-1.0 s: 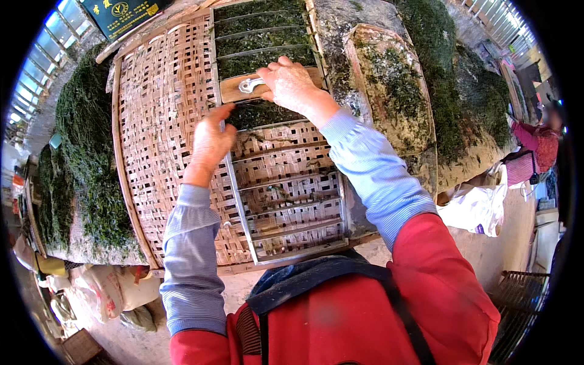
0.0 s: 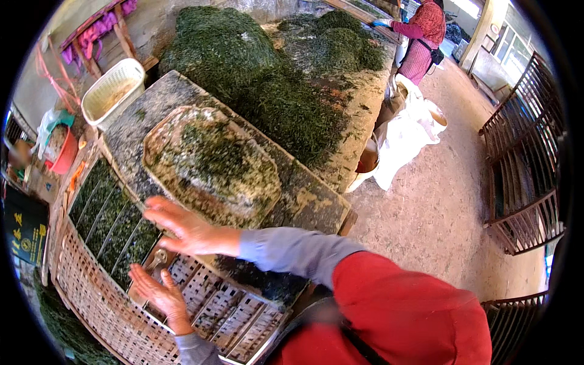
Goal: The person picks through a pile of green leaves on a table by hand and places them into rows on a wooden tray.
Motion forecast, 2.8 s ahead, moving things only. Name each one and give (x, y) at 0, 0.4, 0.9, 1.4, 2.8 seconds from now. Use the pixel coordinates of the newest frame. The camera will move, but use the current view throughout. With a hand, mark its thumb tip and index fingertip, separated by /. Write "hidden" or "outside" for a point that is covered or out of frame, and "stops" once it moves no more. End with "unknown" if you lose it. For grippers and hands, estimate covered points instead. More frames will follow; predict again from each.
bunch of stringy green leaves: hidden hidden (283, 107) (294, 63) (287, 42)
left hand: (166, 268)/(137, 262) (201, 239)/(176, 231) (201, 239)/(176, 233) (182, 175)/(155, 167) (267, 18)/(271, 24)
right hand: (170, 236)/(152, 206) (279, 145)/(277, 109) (285, 103)/(277, 91) (287, 44)/(275, 29) (277, 134)/(267, 120)

